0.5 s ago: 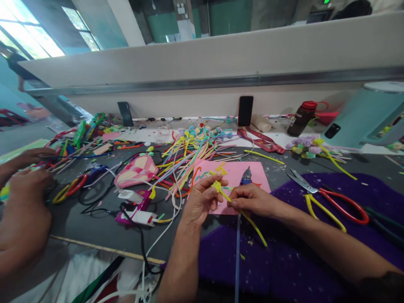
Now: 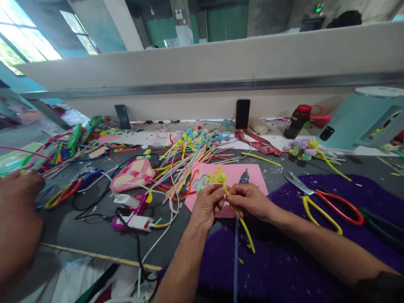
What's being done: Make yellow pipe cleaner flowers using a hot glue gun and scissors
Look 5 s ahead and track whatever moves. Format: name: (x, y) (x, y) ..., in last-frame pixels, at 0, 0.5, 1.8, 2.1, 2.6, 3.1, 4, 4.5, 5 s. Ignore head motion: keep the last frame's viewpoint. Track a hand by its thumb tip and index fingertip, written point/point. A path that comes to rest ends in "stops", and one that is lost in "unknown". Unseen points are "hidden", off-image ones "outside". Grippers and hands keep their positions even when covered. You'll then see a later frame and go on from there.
yellow pipe cleaner flower: (227, 194) (211, 203) (221, 207) stops
blue hot glue gun: (244, 178) (243, 190) (256, 187) (250, 192) (251, 190) (251, 190) (252, 190) (250, 194) (251, 195)
left hand: (226, 189)/(228, 189) (210, 184)/(211, 184) (217, 185)/(218, 190) (220, 186)/(220, 192) stops
right hand: (227, 199)/(230, 204) (240, 178)/(239, 183) (258, 196)/(247, 197) (254, 202)/(246, 209) (253, 202)/(254, 214) (253, 203)/(258, 218) (253, 203)/(259, 218) (251, 207)/(257, 219) (251, 207)/(258, 220)

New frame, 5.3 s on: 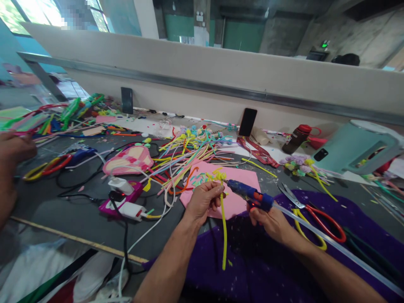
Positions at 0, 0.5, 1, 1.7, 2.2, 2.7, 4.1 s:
yellow pipe cleaner flower: (223, 207) (215, 202) (207, 200) (206, 199) (208, 200) (212, 200) (223, 207)
blue hot glue gun: (252, 197) (258, 186) (248, 197) stops
left hand: (225, 187)/(224, 193) (216, 181)/(215, 188) (207, 179)/(207, 182) (209, 180)/(208, 182) (211, 180)/(211, 184) (215, 180)/(215, 188) (229, 192)/(226, 200)
right hand: (250, 209)/(253, 223) (255, 197)/(252, 198) (254, 206)/(257, 198) (219, 179)/(220, 178) (225, 175)/(223, 175) (226, 178)/(224, 176) (235, 193)/(233, 193)

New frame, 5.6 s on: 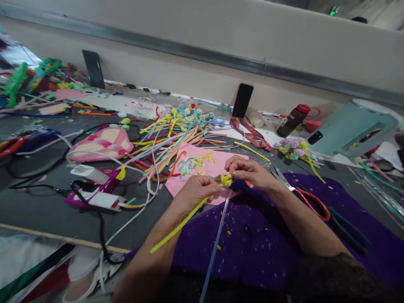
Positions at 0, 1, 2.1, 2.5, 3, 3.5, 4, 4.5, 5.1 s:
yellow pipe cleaner flower: (207, 199) (207, 199) (207, 196) (207, 197) (209, 186) (207, 178) (200, 185) (198, 189) (210, 183)
left hand: (221, 187)/(219, 195) (220, 188)/(218, 194) (220, 185)/(218, 192) (221, 186)/(218, 193) (215, 174)/(215, 175) (202, 175)/(204, 162) (210, 194)/(201, 159) (204, 183)/(205, 174) (204, 190)/(203, 158)
right hand: (233, 174)/(235, 178) (231, 176)/(232, 180) (233, 188)/(222, 163) (228, 195)/(220, 179) (230, 178)/(225, 162) (203, 179)/(206, 186) (209, 192)/(209, 194) (206, 195)/(208, 199) (211, 187)/(209, 192)

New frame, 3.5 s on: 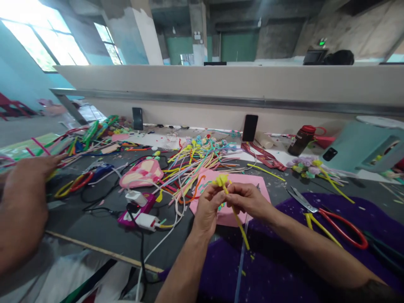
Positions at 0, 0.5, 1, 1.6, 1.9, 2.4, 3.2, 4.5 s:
yellow pipe cleaner flower: (228, 196) (222, 202) (222, 206) (231, 200) (231, 203) (233, 199) (230, 201) (234, 194)
left hand: (224, 193)/(224, 183) (232, 209)/(222, 180) (227, 199)/(227, 193) (227, 205)/(223, 179) (229, 204)/(225, 183) (231, 202)/(226, 183) (229, 194)/(230, 193) (234, 199)/(234, 201)
right hand: (225, 197)/(228, 203) (231, 209)/(230, 211) (228, 212)/(230, 216) (232, 204)/(231, 209) (232, 207)/(231, 213) (234, 203)/(233, 209) (228, 206)/(228, 210) (238, 194)/(241, 199)

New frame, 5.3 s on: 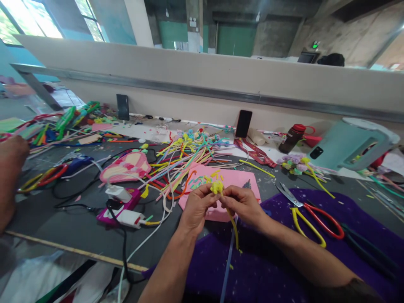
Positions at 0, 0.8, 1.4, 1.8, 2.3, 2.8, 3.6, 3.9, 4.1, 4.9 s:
yellow pipe cleaner flower: (218, 190) (231, 192) (221, 190) (220, 192) (219, 193) (226, 196) (223, 191) (224, 191) (223, 192) (224, 199)
left hand: (222, 195)/(222, 189) (213, 186)/(214, 184) (217, 192)/(209, 175) (215, 190)/(213, 182) (215, 188)/(213, 182) (222, 191)/(222, 189) (225, 195)/(225, 196) (225, 195)/(226, 196) (226, 195)/(226, 197) (222, 192)/(220, 188)
right hand: (222, 198)/(222, 204) (228, 190)/(230, 196) (224, 198)/(225, 205) (222, 200)/(223, 206) (222, 201)/(223, 208) (225, 193)/(226, 201) (231, 186)/(228, 189) (230, 187)/(229, 192) (230, 187)/(229, 192) (223, 196)/(223, 203)

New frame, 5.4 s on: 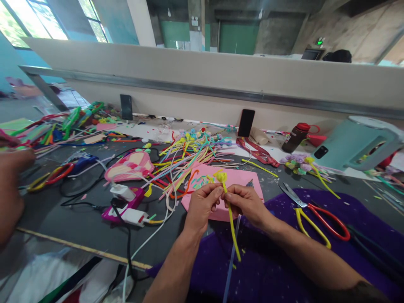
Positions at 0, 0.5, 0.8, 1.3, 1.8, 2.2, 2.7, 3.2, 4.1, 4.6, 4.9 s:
yellow pipe cleaner flower: (227, 198) (227, 199) (233, 199) (235, 196) (231, 200) (224, 198) (223, 200) (216, 194) (227, 188) (227, 186) (225, 185)
left hand: (222, 189)/(223, 188) (223, 191)/(220, 194) (222, 187)/(221, 195) (220, 187)/(222, 187) (218, 186)/(216, 197) (219, 189)/(215, 174) (219, 193)/(216, 180) (224, 198)/(219, 183) (212, 183)/(214, 189) (221, 190)/(218, 192) (223, 192)/(219, 192)
right hand: (226, 196)/(228, 203) (225, 195)/(227, 204) (229, 188)/(227, 194) (232, 186)/(229, 193) (229, 192)/(226, 199) (225, 201)/(223, 207) (224, 203)/(224, 210) (224, 204)/(225, 214) (228, 192)/(229, 198) stops

